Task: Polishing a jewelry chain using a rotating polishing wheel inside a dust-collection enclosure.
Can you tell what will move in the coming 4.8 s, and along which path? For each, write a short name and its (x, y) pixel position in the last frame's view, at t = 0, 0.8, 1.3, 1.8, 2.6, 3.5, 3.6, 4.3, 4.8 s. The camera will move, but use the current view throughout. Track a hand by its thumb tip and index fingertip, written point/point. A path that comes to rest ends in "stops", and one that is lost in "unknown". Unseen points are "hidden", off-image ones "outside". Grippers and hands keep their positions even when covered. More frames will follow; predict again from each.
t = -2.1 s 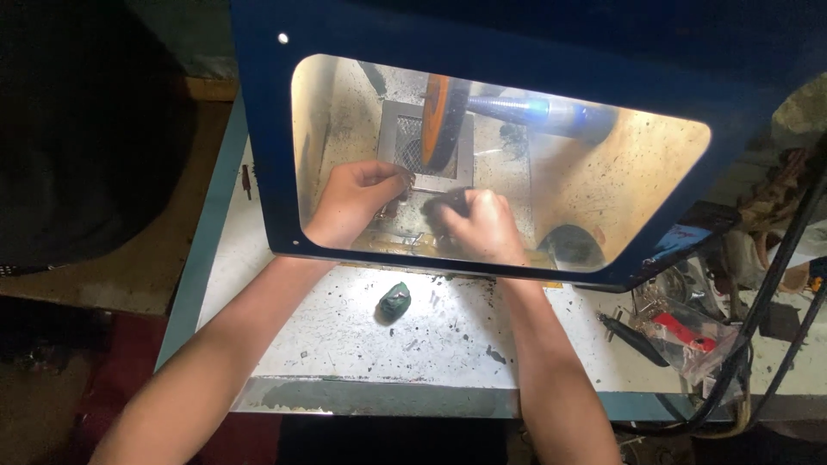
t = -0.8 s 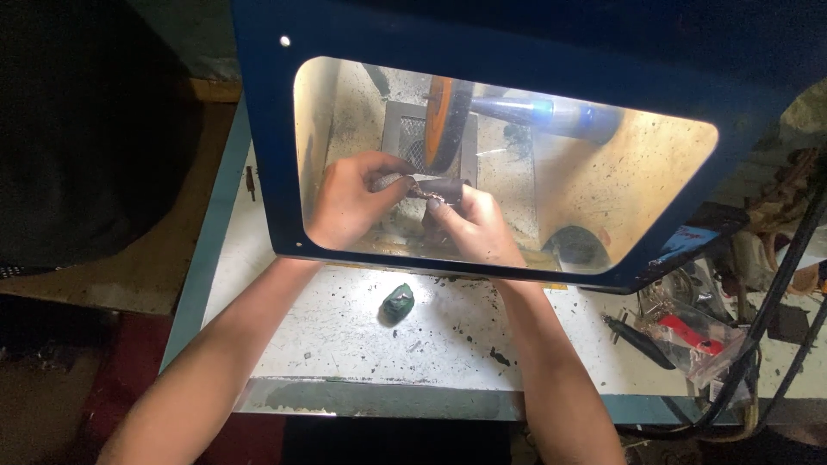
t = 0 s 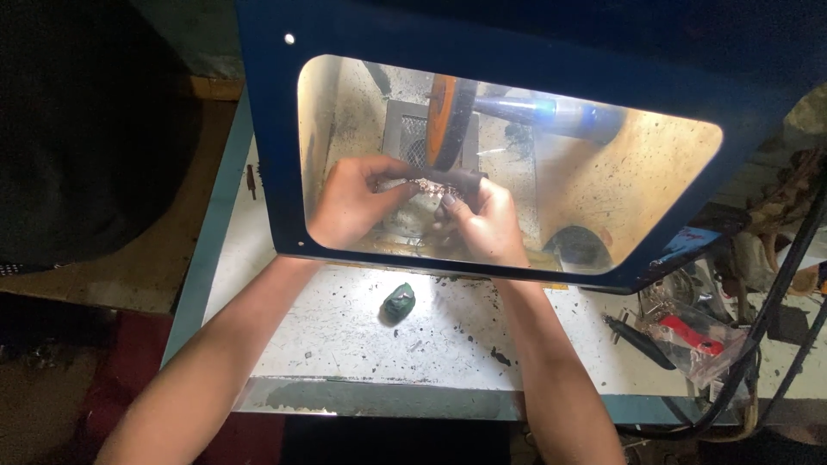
gold link chain bracelet: (430, 187) (423, 177) stops
left hand: (421, 187)/(425, 166) (416, 175)/(414, 161) (427, 169)/(421, 153) (427, 179)/(416, 154) (422, 177)/(417, 161) (425, 187)/(419, 162) (425, 185)/(418, 163) (422, 168)/(414, 156) (419, 171)/(409, 156)
right hand: (433, 201)/(434, 185) (431, 202)/(444, 218) (441, 191)/(438, 207) (433, 193)/(428, 203) (430, 170)/(422, 197) (431, 186)/(424, 196) (430, 189)/(425, 197) (428, 183)/(421, 184) (428, 178)/(422, 190)

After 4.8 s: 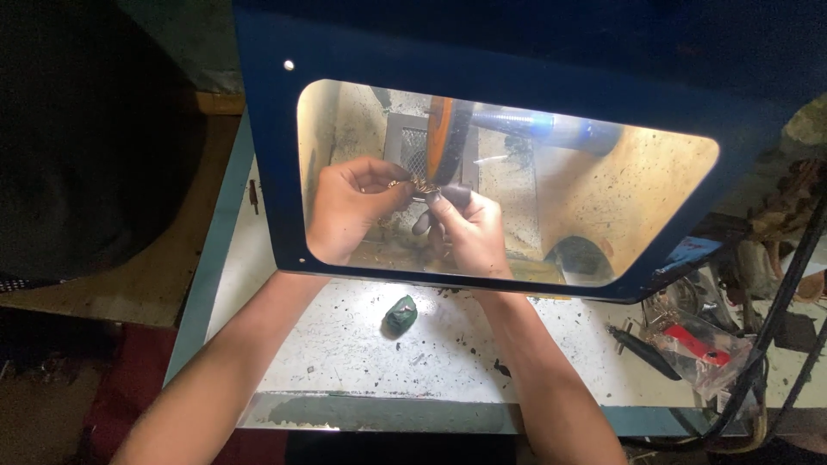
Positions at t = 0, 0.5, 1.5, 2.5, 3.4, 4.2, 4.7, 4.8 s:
gold link chain bracelet: (420, 186) (419, 182) (414, 175) (415, 176) (413, 173) (392, 186) stops
right hand: (427, 192)/(420, 203) (431, 184)/(430, 203) (421, 179)/(431, 206) (435, 186)/(463, 219) (433, 181)/(456, 217) (429, 193)/(427, 209) (441, 191)/(441, 189) (439, 191)/(438, 189)

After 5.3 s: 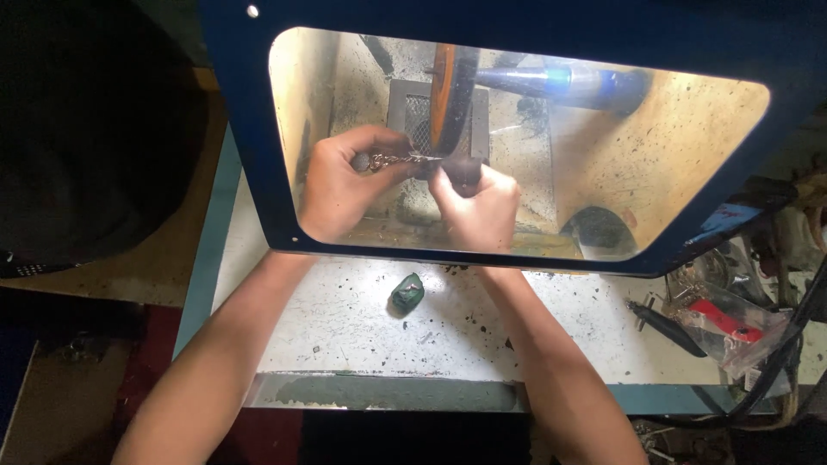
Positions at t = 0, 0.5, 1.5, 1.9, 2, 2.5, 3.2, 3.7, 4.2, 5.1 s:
gold link chain bracelet: (390, 160) (394, 162) (397, 162) (391, 166) (387, 167) (422, 162) (428, 161) (423, 184) (490, 265) (495, 308)
left hand: (417, 166)/(417, 145) (414, 163)/(416, 154) (421, 153)/(419, 150) (418, 157)/(413, 151) (414, 160)/(409, 151) (408, 161)/(412, 159) (423, 168)/(427, 157) (426, 195)/(431, 169) (439, 260)/(451, 239) (452, 292)/(462, 269)
right hand: (436, 165)/(434, 177) (433, 162)/(433, 172) (427, 155)/(485, 119) (417, 153)/(483, 107) (413, 158)/(480, 109) (421, 166)/(463, 137) (434, 154)/(462, 132) (448, 168)/(465, 133) (535, 262)/(568, 228) (548, 348)/(549, 331)

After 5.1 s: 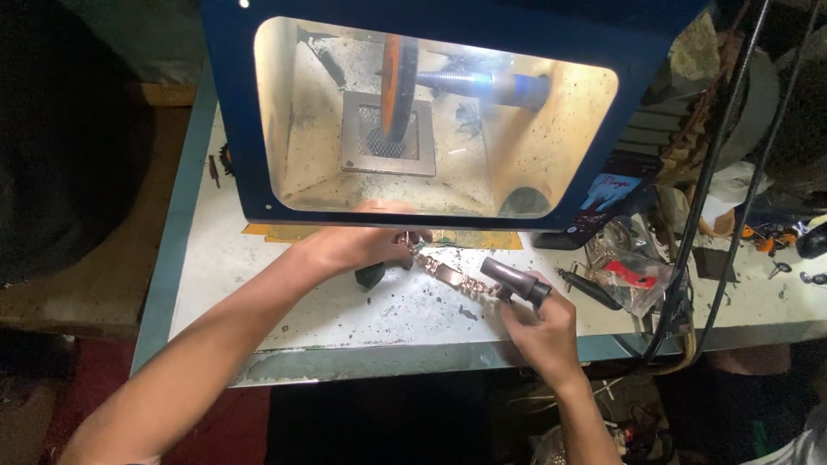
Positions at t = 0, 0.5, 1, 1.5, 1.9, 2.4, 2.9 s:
gold link chain bracelet: (450, 275) (462, 275) (458, 274) (449, 267) (457, 267) (459, 287) (468, 284)
left hand: (411, 265)/(419, 244) (417, 253)/(426, 243) (420, 242)/(422, 239) (407, 231)/(419, 222) (410, 257)/(424, 240) (407, 278)/(422, 262) (394, 196)/(394, 193)
right hand: (496, 306)/(496, 289) (514, 295)/(527, 265) (497, 291)/(498, 268) (494, 286)/(498, 270) (505, 293)/(510, 278) (507, 305)/(507, 287) (525, 291)/(527, 262)

